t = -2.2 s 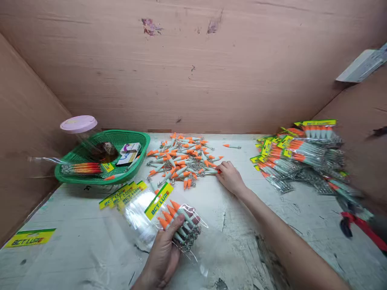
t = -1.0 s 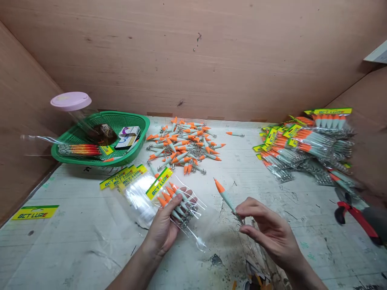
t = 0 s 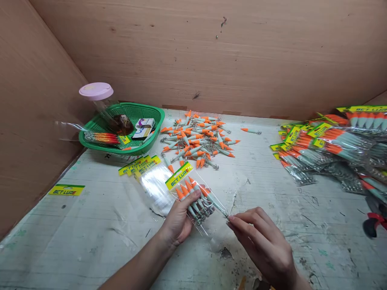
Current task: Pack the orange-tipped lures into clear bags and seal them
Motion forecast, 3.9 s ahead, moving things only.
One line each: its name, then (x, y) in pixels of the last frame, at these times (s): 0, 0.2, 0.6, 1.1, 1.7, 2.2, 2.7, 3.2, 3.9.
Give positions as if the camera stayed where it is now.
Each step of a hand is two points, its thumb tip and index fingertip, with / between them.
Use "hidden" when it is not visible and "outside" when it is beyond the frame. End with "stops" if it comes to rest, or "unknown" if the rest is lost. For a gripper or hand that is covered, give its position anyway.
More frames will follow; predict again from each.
orange-tipped lure: (213, 201) (212, 201) (212, 201) (212, 199) (213, 200) (211, 198) (210, 197) stops
left hand: (200, 191)/(202, 188) (201, 191)/(202, 187) (205, 195)/(206, 190) (207, 197)/(208, 194) (209, 198)/(204, 190) (207, 196)/(202, 184) (206, 197)/(201, 187) (205, 196)/(195, 185) (204, 196)/(196, 184)
right hand: (238, 228)/(229, 221) (236, 228)/(224, 227) (234, 228)/(227, 224) (233, 224)/(226, 222) (232, 228)/(231, 224) (231, 223)/(230, 216) (228, 220)/(227, 214) (223, 218)/(225, 214) (223, 217)/(225, 214)

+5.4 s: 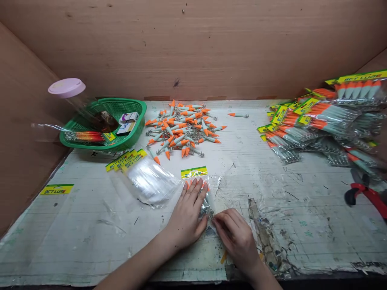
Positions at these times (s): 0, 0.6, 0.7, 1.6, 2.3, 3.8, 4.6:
clear bag of lures with yellow header: (198, 197) (198, 196) (199, 197) (198, 196) (199, 195) (199, 198) (202, 215)
orange-tipped lure: hidden hidden hidden hidden hidden (208, 196) (213, 216)
left hand: (203, 216)/(210, 186) (202, 212)/(210, 186) (202, 213)/(209, 185) (204, 212)/(212, 189) (208, 211)/(212, 191) (187, 230)/(185, 217) (187, 240)/(190, 248)
right hand: (218, 220)/(213, 221) (219, 218)/(213, 219) (219, 218)/(213, 219) (219, 216)/(215, 220) (221, 214)/(217, 219) (276, 215)/(270, 216) (226, 240)/(223, 249)

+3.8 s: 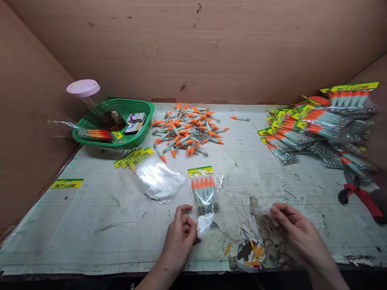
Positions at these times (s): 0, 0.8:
clear bag of lures with yellow header: (204, 196) (207, 211)
orange-tipped lure: (213, 193) (218, 212)
left hand: (193, 225)/(191, 213) (193, 234)/(196, 241)
right hand: (276, 212)/(271, 212) (230, 234)/(228, 243)

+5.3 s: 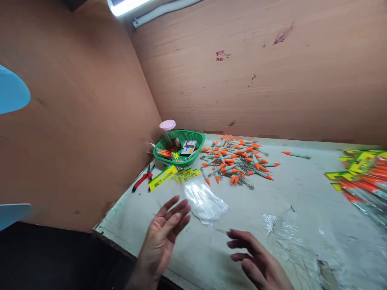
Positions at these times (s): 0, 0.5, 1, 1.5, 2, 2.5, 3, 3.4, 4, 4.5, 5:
clear bag with yellow header: (178, 200) (230, 225) (210, 197) (209, 194) (206, 185) (203, 188) (204, 187) (211, 191) (218, 196) (226, 199) (222, 203)
orange-tipped lure: hidden hidden hidden hidden (256, 162) (261, 192) (257, 214) (254, 232) (240, 218) (230, 200) (221, 199)
left hand: (177, 213)/(173, 200) (228, 216)/(225, 209) (216, 187)/(217, 185) (214, 185)/(213, 181) (212, 185)/(215, 181) (206, 183)/(211, 179) (207, 184)/(211, 180) (210, 187)/(215, 183) (214, 186)/(221, 186) (224, 192)/(234, 194) (225, 195)/(228, 190)

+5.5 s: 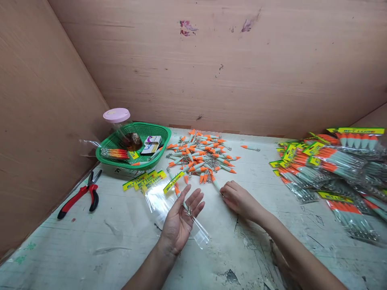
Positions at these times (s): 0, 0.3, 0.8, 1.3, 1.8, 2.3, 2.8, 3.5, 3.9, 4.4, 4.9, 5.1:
clear bag with yellow header: (186, 205) (184, 203) (186, 200) (192, 203) (189, 208) (190, 208) (182, 205) (186, 205) (190, 208) (195, 209) (176, 199) (173, 197)
orange-tipped lure: (182, 199) (181, 199) (181, 198) (188, 211) (184, 209) (186, 210) (175, 203) (180, 205) (184, 208) (189, 212) (170, 203) (168, 200)
orange-tipped lure: (217, 186) (229, 226) (213, 235) (197, 211) (189, 206) (191, 207) (179, 199) (185, 201) (189, 205) (194, 208) (173, 197) (171, 196)
orange-tipped lure: hidden hidden hidden hidden hidden hidden (218, 174) (236, 189) (219, 238) (204, 208) (176, 193) (174, 192)
left hand: (184, 193)/(189, 187) (184, 193)/(187, 186) (182, 192)/(191, 187) (183, 195)/(198, 191) (186, 196)/(189, 185) (188, 198)/(196, 191) (176, 192)/(181, 181) (185, 195)/(187, 184) (189, 197)/(193, 187) (193, 202)/(197, 191) (171, 190)/(175, 180) (171, 189)/(173, 179)
right hand: (225, 196)/(221, 197) (250, 246)/(243, 238) (236, 254)/(224, 258) (220, 234)/(208, 226) (228, 212)/(225, 208) (210, 225)/(211, 234) (217, 174)/(211, 171) (253, 196)/(244, 196) (238, 272)/(232, 265) (220, 230)/(212, 229) (228, 210)/(216, 207) (226, 214)/(217, 211)

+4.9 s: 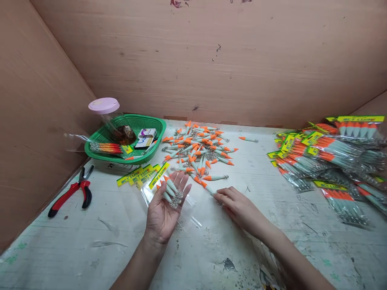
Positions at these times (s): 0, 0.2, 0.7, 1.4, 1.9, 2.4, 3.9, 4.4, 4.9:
clear bag with yellow header: (172, 193) (170, 191) (172, 193) (176, 195) (187, 199) (194, 203) (186, 199) stops
orange-tipped lure: (166, 197) (164, 194) (167, 196) (170, 197) (179, 201) (187, 208) (178, 201) stops
orange-tipped lure: (169, 191) (168, 189) (171, 192) (173, 192) (184, 197) (192, 203) (183, 198) stops
orange-tipped lure: (172, 186) (171, 185) (174, 187) (177, 189) (188, 193) (196, 198) (187, 194) stops
orange-tipped lure: (209, 188) (212, 188) (225, 208) (221, 220) (202, 202) (200, 195) (190, 188) (192, 188) (193, 189)
orange-tipped lure: hidden hidden hidden hidden hidden hidden (224, 232) (213, 208) (215, 207)
left hand: (167, 184)/(171, 173) (166, 183)/(169, 173) (171, 185)/(172, 173) (175, 185)/(175, 175) (187, 190)/(187, 180) (197, 197)/(200, 186) (186, 188)/(187, 179) (189, 190)/(190, 180) (190, 192)/(192, 182)
right hand: (226, 201)/(214, 199) (223, 205)/(215, 203) (246, 238)/(237, 231) (247, 255)/(234, 248) (223, 229)/(210, 222) (224, 220)/(217, 218) (256, 265)/(241, 254) (233, 229)/(223, 226) (241, 227)/(230, 224)

